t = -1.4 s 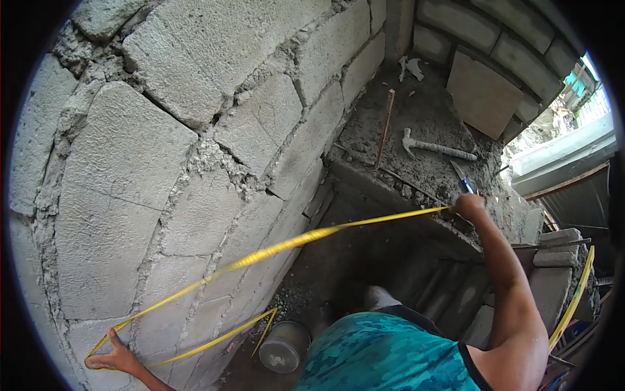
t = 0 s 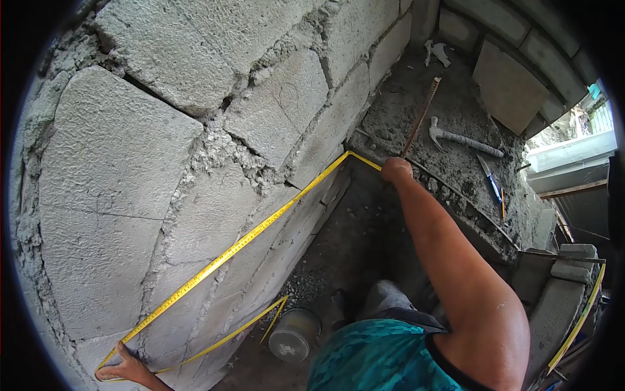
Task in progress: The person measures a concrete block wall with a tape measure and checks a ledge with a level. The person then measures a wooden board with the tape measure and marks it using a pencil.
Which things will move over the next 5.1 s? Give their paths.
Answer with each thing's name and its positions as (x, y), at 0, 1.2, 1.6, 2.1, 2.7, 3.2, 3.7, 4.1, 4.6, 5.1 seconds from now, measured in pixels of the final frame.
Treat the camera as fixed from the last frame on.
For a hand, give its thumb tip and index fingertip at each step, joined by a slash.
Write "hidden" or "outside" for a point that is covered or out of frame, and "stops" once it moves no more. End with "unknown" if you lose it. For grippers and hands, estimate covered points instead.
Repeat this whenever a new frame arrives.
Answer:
tape measure with yellow blade: (389, 171) (390, 166) (389, 167) (391, 170) (392, 178) (410, 260) (375, 317) (373, 296) (373, 297) (389, 297)
left hand: (114, 338)/(97, 369) (114, 338)/(97, 369) (113, 338)/(97, 370) (115, 338)/(97, 369) (114, 338)/(97, 370) (115, 338)/(96, 373) (147, 378)/(143, 364) (227, 350)/(228, 344) (242, 345)/(242, 344) (257, 339)/(259, 340)
right hand: (389, 172)/(392, 170) (389, 169)/(392, 167) (389, 169)/(391, 167) (390, 171)/(391, 169) (391, 176)/(393, 174) (403, 234)/(402, 232) (370, 299)/(369, 293) (361, 312)/(365, 301) (360, 315)/(365, 304) (378, 312)/(386, 300)

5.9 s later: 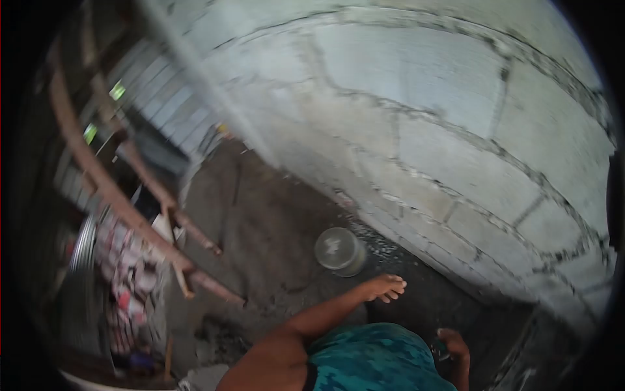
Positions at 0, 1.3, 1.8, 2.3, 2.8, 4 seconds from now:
tape measure with yellow blade: (442, 349) (366, 253) (300, 229) (266, 225) (258, 214) (255, 133)
left hand: (404, 283)/(401, 281) (264, 281)/(269, 284) (269, 320)/(275, 320) (171, 276)/(175, 281) (204, 251)/(207, 255) (201, 166)/(205, 170)
right hand: (441, 333)/(437, 338) (353, 257)/(359, 252) (299, 235)/(300, 230) (260, 233)/(266, 227) (250, 219)/(260, 214) (253, 129)/(258, 132)

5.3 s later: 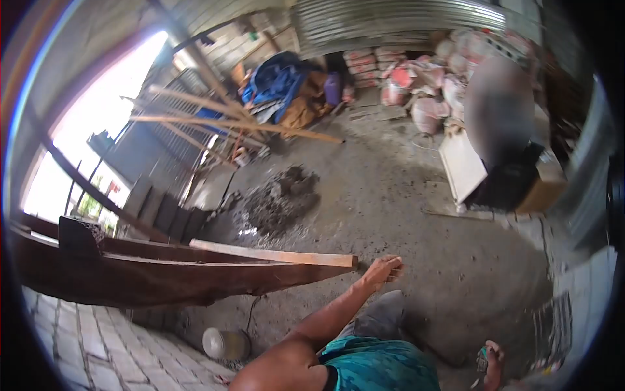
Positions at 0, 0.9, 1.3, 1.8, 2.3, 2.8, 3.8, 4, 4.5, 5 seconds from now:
tape measure with yellow blade: (484, 359) (465, 144) (443, 104) (404, 84) (375, 73) (351, 57) (314, 58) (308, 60) (286, 67) (267, 83)
left hand: (400, 259)/(403, 262) (387, 146)/(389, 150) (379, 142)/(381, 146) (354, 123)/(356, 125) (332, 103)/(334, 107) (341, 110)/(342, 115) (313, 100)/(315, 106) (322, 107)/(324, 110) (306, 96)/(307, 99) (262, 87)/(264, 87)
right hand: (488, 348)/(487, 343) (461, 141)/(460, 145) (437, 102)/(437, 106) (400, 84)/(402, 87) (372, 74)/(373, 77) (347, 57)/(349, 60) (311, 59)/(313, 61) (305, 61)/(306, 63) (283, 67)/(284, 71) (264, 80)/(262, 85)

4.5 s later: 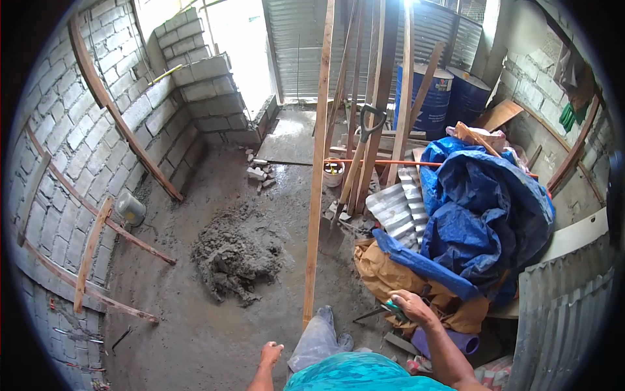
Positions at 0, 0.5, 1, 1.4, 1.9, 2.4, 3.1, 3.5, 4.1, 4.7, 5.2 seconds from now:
tape measure with yellow blade: (395, 308) (312, 247) (270, 260) (279, 274) (293, 273) (238, 281) (115, 329) (83, 315) (55, 304) (64, 301) (60, 303)
long light wooden board: (319, 147) (319, 147) (308, 146) (310, 183) (293, 178) (220, 184) (124, 201) (120, 222) (69, 279) (90, 269) (94, 269)
left hand: (283, 345)/(279, 343) (307, 230)/(320, 233) (269, 250)/(271, 250) (272, 261)/(276, 267) (281, 259)/(290, 269) (216, 282)/(227, 276) (98, 320)/(107, 318) (72, 302)/(80, 309) (47, 293)/(52, 297) (59, 292)/(63, 293) (55, 295)/(60, 299)
right hand: (393, 299)/(390, 297) (306, 239)/(310, 231) (327, 145)/(322, 146) (314, 128)/(316, 138) (309, 125)/(301, 136) (266, 108)/(252, 123) (160, 159)/(143, 174) (139, 205)/(130, 210) (108, 250)/(103, 247) (101, 253)/(104, 255) (93, 261)/(100, 265)

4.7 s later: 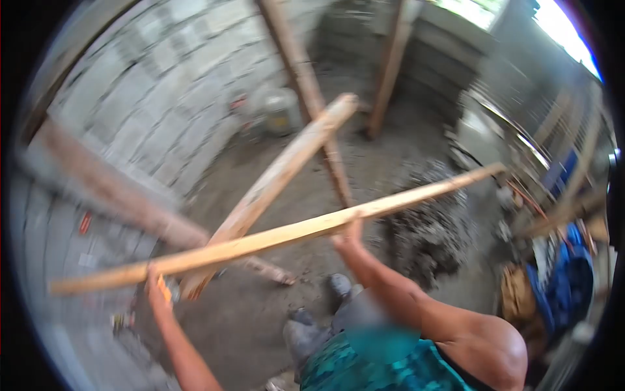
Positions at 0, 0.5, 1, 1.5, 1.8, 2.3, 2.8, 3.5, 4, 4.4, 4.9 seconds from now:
tape measure with yellow blade: (166, 290) (151, 298) (140, 290) (206, 318) (198, 311) (186, 314) (159, 303) (134, 287) (279, 293) (435, 262) (447, 234)
long light wooden board: (298, 232) (307, 231) (283, 239) (189, 256) (189, 256) (189, 256) (189, 256) (189, 256) (189, 256) (189, 256) (369, 214)
left hand: (150, 268)/(156, 265) (133, 278)/(149, 283) (128, 272)/(133, 266) (180, 299)/(195, 302) (183, 302)/(197, 299) (141, 315)/(139, 311) (78, 295)/(81, 292) (93, 290)/(88, 283) unknown
right hand: (359, 211)/(344, 210) (316, 216)/(321, 225) (358, 233)/(351, 240) (229, 310)/(227, 293) (189, 319)/(191, 301) (194, 324)/(185, 299) (171, 302)/(167, 290) (123, 302)/(124, 289) unknown

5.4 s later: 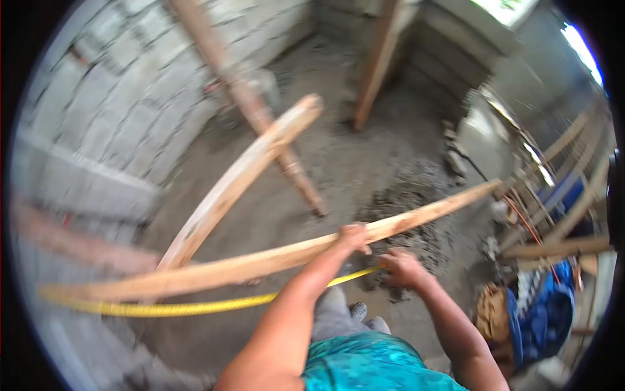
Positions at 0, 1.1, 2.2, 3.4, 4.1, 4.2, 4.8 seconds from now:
tape measure with yellow blade: (386, 266) (440, 228) (473, 233) (499, 212) (503, 208) (504, 208) (500, 212)
long light wooden board: (308, 251) (371, 234) (393, 228) (393, 228) (393, 228) (393, 228) (402, 227)
left hand: (364, 251)/(360, 234) (350, 247)/(333, 240) (404, 334)/(391, 325) (444, 341)/(435, 342) (434, 245)/(427, 247) (414, 243)/(409, 241) (396, 233)/(386, 225)
right hand: (389, 279)/(380, 263) (444, 232)/(436, 226) (477, 236)/(470, 229) (501, 214)/(496, 209) (506, 210)/(502, 205) (507, 210)/(502, 205) (500, 216)/(498, 208)

